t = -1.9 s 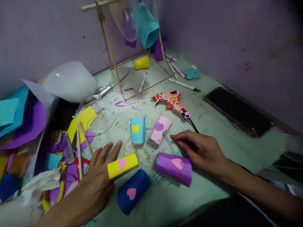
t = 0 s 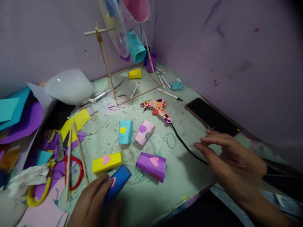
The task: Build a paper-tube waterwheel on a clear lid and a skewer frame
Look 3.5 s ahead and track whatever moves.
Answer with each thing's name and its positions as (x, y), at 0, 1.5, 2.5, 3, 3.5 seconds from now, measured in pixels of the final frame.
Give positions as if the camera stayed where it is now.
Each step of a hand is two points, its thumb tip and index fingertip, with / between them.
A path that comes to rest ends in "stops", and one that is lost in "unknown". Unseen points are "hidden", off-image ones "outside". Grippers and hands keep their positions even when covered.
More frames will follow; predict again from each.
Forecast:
dark blue paper tube with pink heart: (117, 182) (123, 196) hidden hidden hidden
colorful patterned hot glue gun: (158, 108) (192, 120) (176, 119) stops
left hand: (114, 195)/(113, 178) (112, 205)/(114, 186) (139, 185)/(138, 170) (135, 184)/(137, 173) unknown
right hand: (199, 144)/(201, 142) (188, 130)/(193, 141) (151, 163)/(143, 158) (155, 162)/(153, 161) (153, 160)/(153, 160)

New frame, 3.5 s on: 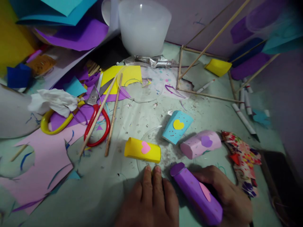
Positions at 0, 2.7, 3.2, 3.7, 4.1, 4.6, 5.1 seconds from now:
yellow paper tube with pink heart: (143, 150) (162, 152) (157, 150) (158, 155) (148, 161) (139, 153) (143, 149)
right hand: (193, 183)/(193, 182) (138, 189)/(135, 179) (139, 191)/(135, 178) (147, 197)/(146, 177) (188, 186)/(178, 166) (156, 157)/(151, 150) (157, 158)/(151, 148)

